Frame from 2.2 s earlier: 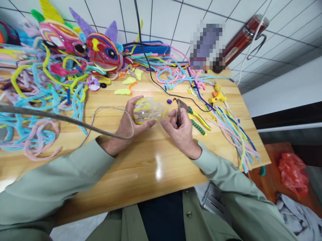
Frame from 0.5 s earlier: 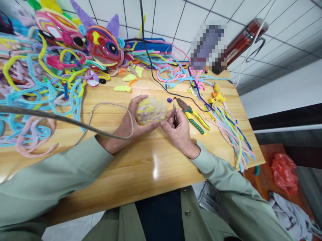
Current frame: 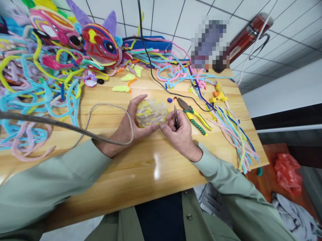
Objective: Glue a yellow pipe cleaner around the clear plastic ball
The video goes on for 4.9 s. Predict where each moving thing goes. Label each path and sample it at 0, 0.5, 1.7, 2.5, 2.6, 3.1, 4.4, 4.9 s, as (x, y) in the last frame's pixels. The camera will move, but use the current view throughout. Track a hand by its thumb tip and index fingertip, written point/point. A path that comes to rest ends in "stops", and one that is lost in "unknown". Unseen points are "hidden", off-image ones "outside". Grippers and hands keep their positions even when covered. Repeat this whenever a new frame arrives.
left hand: (161, 127)/(147, 98) (160, 125)/(149, 100) (154, 122)/(147, 99) stops
right hand: (158, 123)/(169, 121) (153, 123)/(167, 123) (153, 127)/(162, 106) (154, 124)/(164, 107) (154, 124)/(164, 107) (152, 124)/(163, 109) (157, 121)/(162, 107) (156, 122)/(161, 107)

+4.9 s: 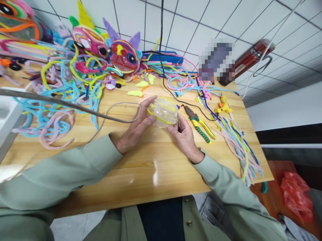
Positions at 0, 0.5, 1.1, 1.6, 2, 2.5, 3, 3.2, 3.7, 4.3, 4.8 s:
small black thread snips: (179, 123) (178, 125) (178, 125) (178, 126) (177, 120) (181, 128) (175, 129) (175, 129) (174, 130) (174, 130) (169, 126)
right hand: (166, 125)/(169, 112) (163, 126)/(169, 113) (163, 126)/(169, 115) (161, 125)/(168, 115) (170, 124)/(172, 115) (174, 129)/(171, 122) (171, 129)/(165, 125) stops

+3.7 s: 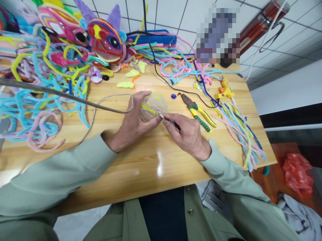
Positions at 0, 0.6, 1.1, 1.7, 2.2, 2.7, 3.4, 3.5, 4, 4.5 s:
left hand: (162, 119)/(152, 94) (162, 119)/(151, 94) (162, 120)/(151, 94) (163, 121)/(152, 94) (163, 122)/(147, 94) (163, 124)/(153, 94) (164, 124)/(153, 95) (165, 125)/(153, 96) (163, 124)/(154, 96) (165, 128)/(152, 96)
right hand: (165, 122)/(159, 116) (165, 122)/(160, 116) (167, 122)/(160, 116) (167, 122)/(161, 118) (163, 125)/(165, 123) (166, 124)/(170, 129) (164, 125)/(167, 128) (164, 125)/(165, 127) stops

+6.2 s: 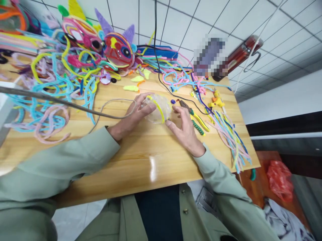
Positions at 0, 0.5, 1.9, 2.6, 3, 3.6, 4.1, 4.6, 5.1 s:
clear plastic ball with yellow pipe cleaner: (158, 108) (159, 106) (157, 111) (155, 111) (158, 112) (159, 116) (158, 118) (161, 121) (154, 111)
right hand: (164, 122)/(168, 107) (153, 120)/(166, 94) (151, 125)/(162, 98) (165, 122)/(170, 102) (164, 125)/(166, 104) (156, 133)/(163, 103) (160, 132)/(163, 103) (171, 124)/(168, 114) (171, 120)/(170, 114)

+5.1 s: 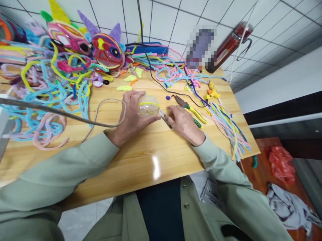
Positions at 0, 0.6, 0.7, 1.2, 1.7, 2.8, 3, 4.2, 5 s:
small black thread snips: (166, 120) (176, 115) (173, 114) (161, 112) (164, 112) stops
right hand: (167, 117)/(166, 111) (174, 112)/(175, 116) (172, 109)/(175, 116) (158, 112)/(162, 119) stops

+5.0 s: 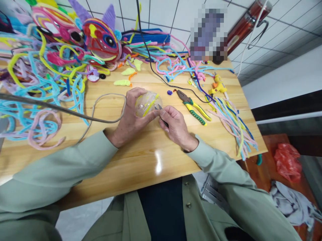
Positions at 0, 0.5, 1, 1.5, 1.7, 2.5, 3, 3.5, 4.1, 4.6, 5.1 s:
small black thread snips: (162, 116) (163, 117) (163, 118) (163, 114) (162, 114) (162, 115) (163, 117) (164, 117) (171, 102) (172, 111) (175, 112)
left hand: (159, 114)/(147, 92) (161, 116)/(147, 93) (161, 117)/(147, 93) (161, 117)/(147, 91) (161, 118)/(146, 90) (158, 116)/(149, 92) (161, 115)/(149, 94) (161, 117)/(147, 93) (161, 117)/(144, 89) (164, 124)/(149, 92) (163, 125)/(150, 92)
right hand: (159, 108)/(162, 116) (159, 105)/(162, 115) (158, 106)/(161, 115) (159, 106)/(164, 115) (158, 107)/(162, 116) (157, 108)/(161, 116) (157, 108)/(161, 115) (158, 104)/(162, 115) (169, 98)/(172, 109) (160, 104)/(159, 108) (161, 106)/(162, 111)

